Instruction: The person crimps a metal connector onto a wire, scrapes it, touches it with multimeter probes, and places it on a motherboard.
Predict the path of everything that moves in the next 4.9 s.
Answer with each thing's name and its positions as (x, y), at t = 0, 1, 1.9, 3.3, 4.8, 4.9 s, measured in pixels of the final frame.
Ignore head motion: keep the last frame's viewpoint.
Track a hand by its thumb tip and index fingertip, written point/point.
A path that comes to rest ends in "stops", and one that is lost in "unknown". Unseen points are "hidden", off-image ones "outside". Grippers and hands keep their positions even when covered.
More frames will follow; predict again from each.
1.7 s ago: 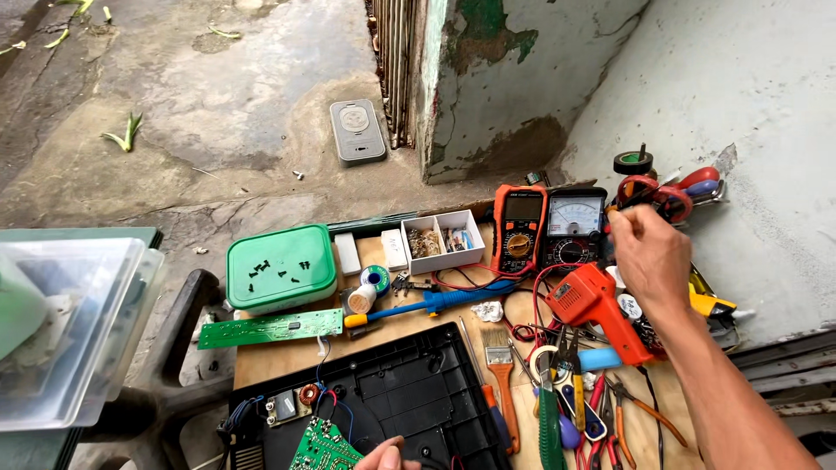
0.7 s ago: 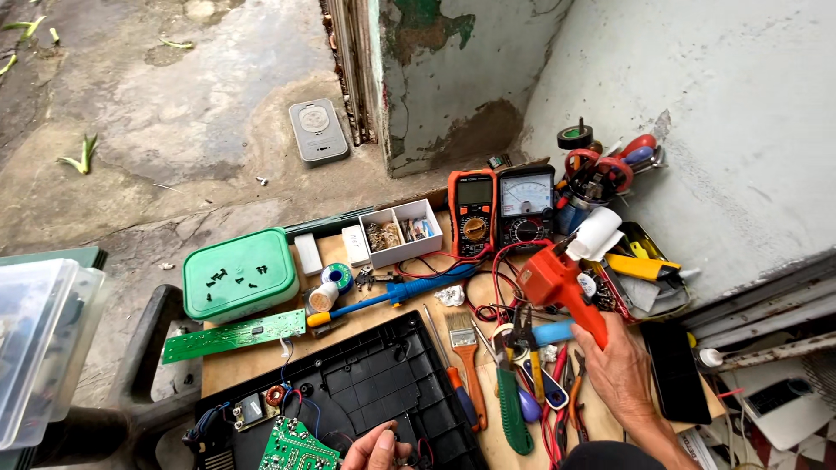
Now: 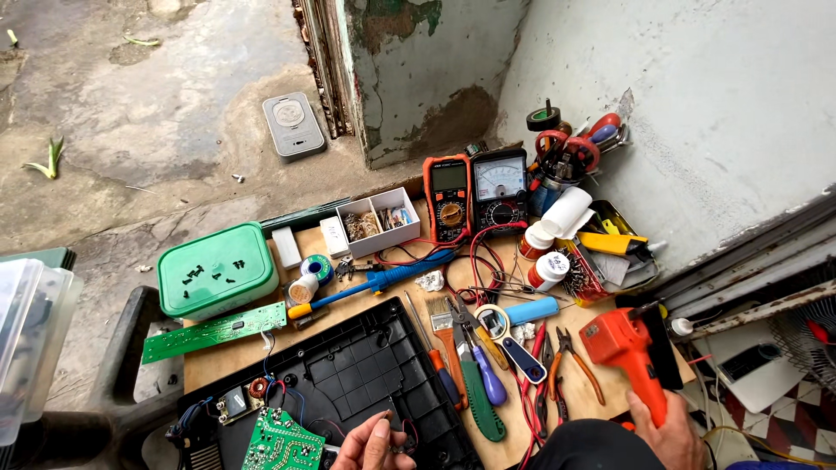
orange soldering gun: (623, 350) (615, 332) stops
red multimeter probe: (536, 350) (536, 350) (536, 350) (549, 366) (346, 391) (379, 392)
black multimeter probe: hidden hidden hidden (528, 372) (326, 403) (360, 393)
left hand: (385, 427)/(389, 416) (386, 431)/(386, 414) (493, 296)/(495, 306) (541, 353)/(545, 384) (391, 393)/(399, 423) (415, 411)/(407, 417)
right hand: (626, 388)/(652, 390) (514, 300)/(525, 287) (475, 233)/(476, 239) (615, 174)/(594, 184) (442, 452)/(434, 440) (386, 424)/(403, 375)

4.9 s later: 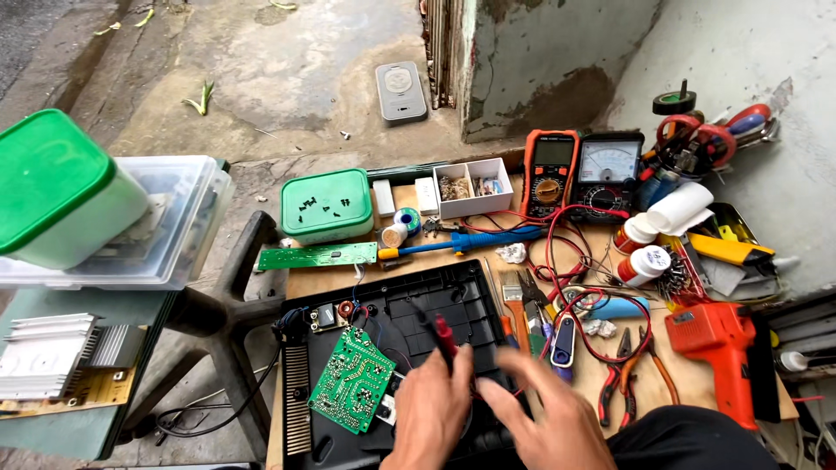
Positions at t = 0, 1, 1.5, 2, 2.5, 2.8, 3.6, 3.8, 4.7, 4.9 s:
red multimeter probe: (445, 336) (472, 335) (464, 335) (468, 330) (468, 341) (468, 344) (460, 352) (466, 346) (532, 335) (497, 361)
black multimeter probe: (430, 330) (453, 326) (443, 327) (442, 324) (439, 333) (438, 336) (434, 342) (439, 358) (458, 369) (466, 369)
small wire with metal connector: hidden (413, 306) (416, 303) (396, 296) (392, 297) (397, 300) (403, 304) (404, 305) (434, 314) (448, 312)
left hand: (479, 357)/(468, 363) (419, 308)/(416, 287) (422, 309)/(427, 297) (389, 295)/(400, 302) (389, 292)/(398, 295) (394, 292)/(404, 295) (421, 315)/(408, 300) (425, 315)/(411, 298) (457, 336)/(440, 314) (463, 339)/(447, 315)
right hand: (455, 356)/(475, 320) (433, 331)/(438, 339) (430, 336)/(445, 346) (443, 335)/(433, 337) (451, 346)/(441, 344) (449, 349)/(441, 346) (446, 357)/(437, 361) (473, 329)/(462, 320) (474, 309)/(459, 302) (466, 315)/(454, 300)

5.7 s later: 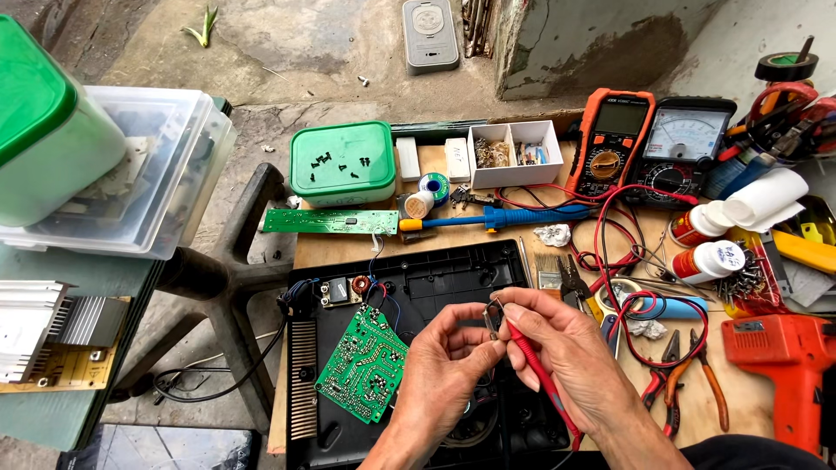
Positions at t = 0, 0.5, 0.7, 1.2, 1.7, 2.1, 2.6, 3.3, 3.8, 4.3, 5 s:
red multimeter probe: (530, 358) (529, 356) (528, 356) (530, 354) (572, 318) (562, 321) (569, 323) (581, 323) (581, 326) (556, 325) (554, 325)
black multimeter probe: (502, 376) (502, 377) (502, 378) (502, 370) (533, 330) (520, 321) (530, 324) (536, 330) (534, 333) (513, 329) (511, 327)
small wire with metal connector: (492, 309) (492, 309) (491, 310) (495, 311) (531, 270) (523, 268) (533, 269) (544, 272) (544, 273) (520, 278) (520, 279)
left hand: (504, 346)/(491, 314) (503, 344)/(491, 313) (503, 344)/(491, 314) (495, 353)/(483, 327) (515, 311)/(499, 281) (524, 306)/(508, 277) (539, 308)/(521, 278) (542, 303)/(527, 277) (540, 309)/(523, 283) (518, 312)/(504, 287) (515, 316)/(505, 294)
right hand: (510, 312)/(492, 296) (512, 314)/(494, 298) (513, 315)/(495, 298) (501, 324)/(488, 308) (529, 278)/(507, 264) (548, 272)/(528, 256) (562, 274)/(542, 258) (571, 273)/(552, 255) (573, 278)/(551, 263) (547, 277)/(528, 267) (549, 281)/(531, 269)

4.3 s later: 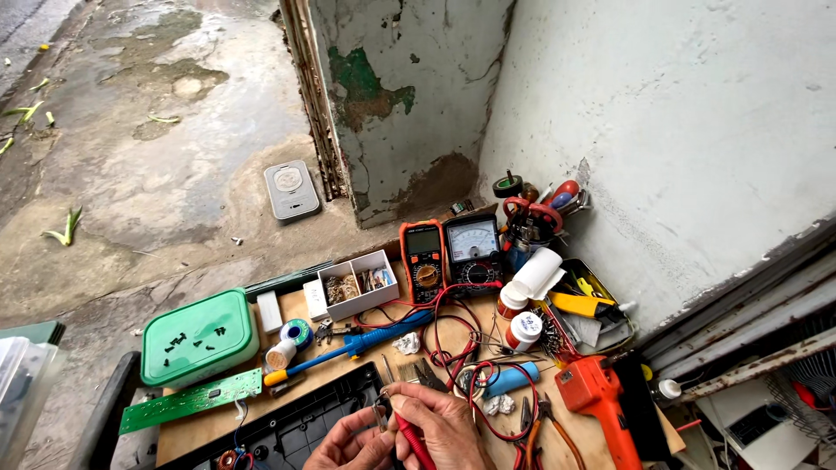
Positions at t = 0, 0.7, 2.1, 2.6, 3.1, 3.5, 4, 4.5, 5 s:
black multimeter probe: (393, 454) (396, 450) (368, 453) (391, 462) (394, 469) (402, 463) (399, 449) (403, 449) (406, 461)
small wire with metal connector: (381, 403) (386, 402) (354, 410) (376, 404) (380, 409) (385, 402) stops
left hand: (391, 436)/(379, 412) (395, 439)/(385, 418) (385, 420)/(373, 401) (393, 431)/(384, 417) (393, 435)/(384, 421) (393, 449)/(380, 437) (399, 432)/(385, 418) (409, 429)/(396, 414) (435, 393)/(427, 381)
right hand: (394, 399)/(382, 392) (401, 400)/(388, 392) (423, 386)/(405, 378) (391, 403)/(381, 391) (395, 408)/(381, 392) (391, 431)/(374, 409) (399, 413)/(380, 392) (408, 408)/(392, 389) (440, 376)/(428, 361)

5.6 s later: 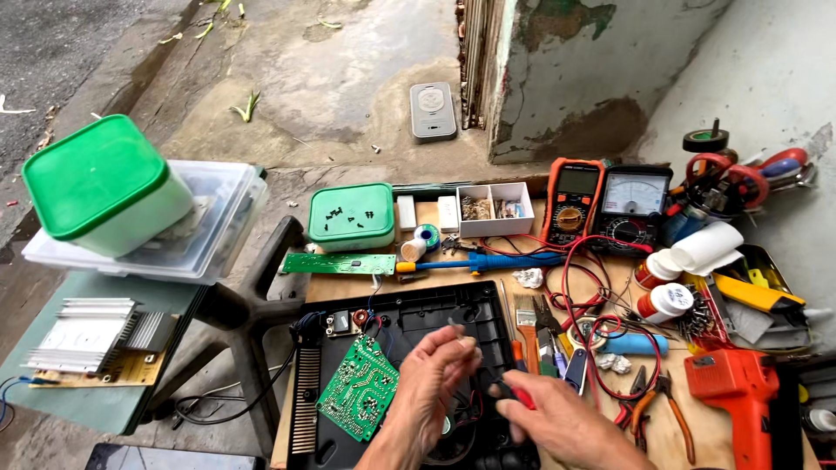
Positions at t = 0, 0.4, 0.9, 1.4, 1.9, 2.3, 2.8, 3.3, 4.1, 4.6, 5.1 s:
red multimeter probe: (521, 397) (526, 362) stops
black multimeter probe: (500, 388) (500, 366) stops
small wire with metal connector: (461, 333) (454, 351) (417, 386) (420, 416) (441, 419) (420, 406) (414, 401) (414, 400) (431, 394) (433, 381) (431, 379)
green-handled utility knife: (547, 359) (547, 359) (547, 359) (547, 359) (547, 359) (547, 359) (547, 359) (547, 359) (547, 359) (547, 359) (561, 396)
left hand: (463, 336)/(452, 323) (473, 390)/(468, 373) (402, 382)/(418, 372) (418, 414)/(427, 407) (425, 405)/(435, 395) (391, 389)/(393, 380) (394, 392)/(397, 383) (398, 395)/(397, 385) (405, 389)/(410, 382) (415, 380)/(419, 371) (427, 375)/(431, 371)
right hand: (539, 365)/(546, 372) (482, 351)/(475, 336) (413, 370)/(414, 380) (425, 397)/(422, 403) (436, 391)/(435, 394) (436, 394)/(429, 387) (430, 403)/(423, 404) (429, 399)/(424, 410) (508, 353)/(506, 372) (568, 333)/(568, 351) (557, 421)/(578, 403)

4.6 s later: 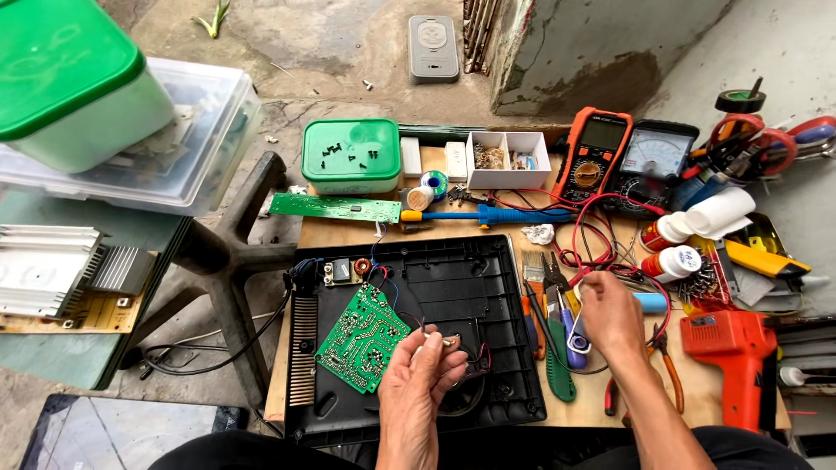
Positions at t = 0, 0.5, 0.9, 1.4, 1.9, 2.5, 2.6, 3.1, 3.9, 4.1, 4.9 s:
small wire with metal connector: (441, 338) (441, 336) (447, 332) (453, 336) (438, 338) (439, 343) (440, 343) (446, 349) (453, 343) stops
green-handled utility knife: (558, 358) (557, 352) (583, 367) outside (504, 458) (477, 449) (476, 448) (480, 451) (474, 444) stops
left hand: (424, 337)/(424, 327) (438, 331)/(439, 328) (438, 328)/(440, 321) (443, 334)/(449, 330) (432, 337)/(436, 324) (431, 339)/(436, 326) (432, 340)/(437, 328) (437, 346)/(443, 335) (445, 352)/(454, 351) (446, 352)/(451, 356) (446, 353)/(449, 347)
right hand: (570, 293)/(568, 310) (550, 376)/(571, 359) (628, 361)/(607, 357) (564, 400)/(541, 353) (494, 374)/(468, 338) (482, 372)/(459, 341) (482, 372)/(456, 342) (490, 357)/(457, 341) (481, 369)/(456, 339) stops

